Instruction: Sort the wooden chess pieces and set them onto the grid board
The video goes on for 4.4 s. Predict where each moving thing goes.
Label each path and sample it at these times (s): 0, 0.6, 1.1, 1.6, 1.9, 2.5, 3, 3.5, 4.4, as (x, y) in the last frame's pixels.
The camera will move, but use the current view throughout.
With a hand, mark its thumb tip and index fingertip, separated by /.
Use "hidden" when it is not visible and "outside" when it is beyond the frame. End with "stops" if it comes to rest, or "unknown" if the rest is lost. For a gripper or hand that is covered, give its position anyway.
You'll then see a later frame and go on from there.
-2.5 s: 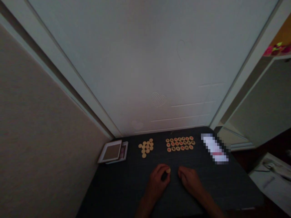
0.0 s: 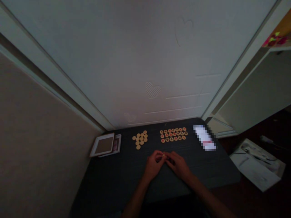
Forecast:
round wooden chess piece: (164, 156) (166, 156) (172, 151) (191, 144) (192, 144) (188, 138) stops
right hand: (167, 162)/(164, 155) (168, 160)/(164, 152) (175, 156)/(172, 150) (193, 150)/(191, 144) (193, 155)/(191, 148) (189, 152)/(187, 145) (189, 151)/(187, 144) (188, 151)/(187, 142) (190, 141)/(188, 135)

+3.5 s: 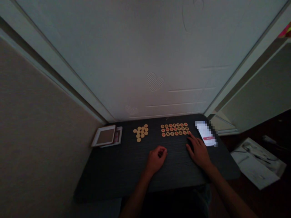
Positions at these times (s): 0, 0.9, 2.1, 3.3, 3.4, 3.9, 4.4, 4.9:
round wooden chess piece: (146, 125) (146, 125) hidden hidden hidden (167, 146) stops
left hand: (167, 151)/(167, 152) (166, 152)/(166, 152) (156, 137)/(153, 127) (170, 156)/(172, 153) (170, 155)/(173, 152) (168, 147)/(169, 144) (166, 145)/(168, 143) (166, 145)/(168, 144)
right hand: (188, 145)/(187, 137) (190, 136)/(188, 131) (182, 149)/(179, 146) (180, 152)/(176, 150) (179, 152)/(176, 150) (178, 152)/(175, 150) (168, 149)/(167, 143) (167, 148)/(166, 145)

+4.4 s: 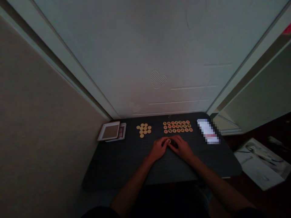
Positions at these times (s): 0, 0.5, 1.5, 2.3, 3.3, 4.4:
round wooden chess piece: (169, 141) (169, 142) (173, 137) (192, 134) stops
round wooden chess piece: (149, 127) (149, 127) (149, 127) (149, 127) (149, 127) (158, 138)
left hand: (168, 141)/(170, 139) (168, 141)/(170, 140) (169, 141)/(168, 142) (169, 141)/(169, 142) (168, 140)/(168, 142) (160, 141)/(161, 138)
right hand: (170, 145)/(169, 140) (169, 144)/(168, 141) (176, 142)/(174, 138) (192, 136)/(191, 135) (192, 137)/(192, 133) (179, 148)/(176, 146)

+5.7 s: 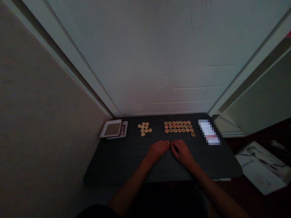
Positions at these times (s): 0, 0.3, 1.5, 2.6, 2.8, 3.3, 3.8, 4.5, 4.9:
round wooden chess piece: hidden (168, 144) (162, 138) (165, 136) (165, 136) (164, 135) (165, 137) stops
left hand: (168, 148)/(171, 146) (169, 148)/(169, 145) (163, 140)/(164, 137) (165, 137)/(167, 135) stops
right hand: (172, 147)/(170, 146) (173, 146)/(170, 145) (173, 144)/(169, 141) (167, 140)/(165, 136) (167, 140)/(165, 136) (167, 141)/(163, 135) (167, 141)/(164, 135) stops

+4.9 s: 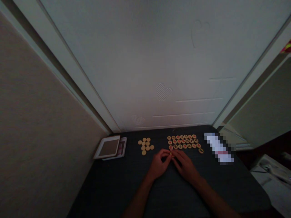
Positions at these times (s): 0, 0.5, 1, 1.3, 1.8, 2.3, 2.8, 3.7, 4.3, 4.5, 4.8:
round wooden chess piece: (172, 155) (177, 152) (194, 153) (196, 151) stops
round wooden chess piece: (152, 147) (152, 147) (152, 147) (152, 147) (152, 147) (152, 147) (152, 147) hidden hidden (170, 161) (171, 163)
left hand: (172, 156)/(172, 155) (172, 157)/(173, 154) (173, 158)/(173, 156) (173, 158)/(174, 157) (173, 158)/(174, 157) (173, 158)/(174, 157) (174, 159)/(174, 157) (162, 152)/(164, 150) (168, 163)/(170, 161) (170, 165)/(173, 160) (172, 166)/(174, 162)
right hand: (174, 160)/(170, 151) (181, 160)/(175, 152) (196, 160)/(193, 154) (198, 159)/(195, 152) (199, 159)/(196, 152) (199, 159)/(197, 153) (199, 159)/(197, 152) (196, 166)/(191, 164) (182, 170)/(177, 169) (178, 166)/(173, 163) (176, 168)/(172, 162)

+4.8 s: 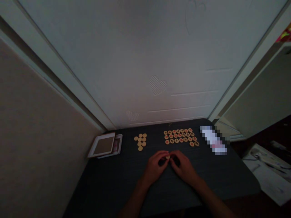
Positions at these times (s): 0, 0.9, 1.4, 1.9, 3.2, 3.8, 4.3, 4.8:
round wooden chess piece: (168, 157) (169, 156) (170, 157) (170, 156) (169, 157) (170, 155) (171, 155) (185, 149)
right hand: (172, 161)/(169, 157) (172, 159)/(171, 157) (171, 162)/(170, 157) (171, 161)/(169, 155) (172, 162)/(169, 157) (174, 160)/(170, 157) (174, 157)/(172, 155) (186, 150)/(185, 148)

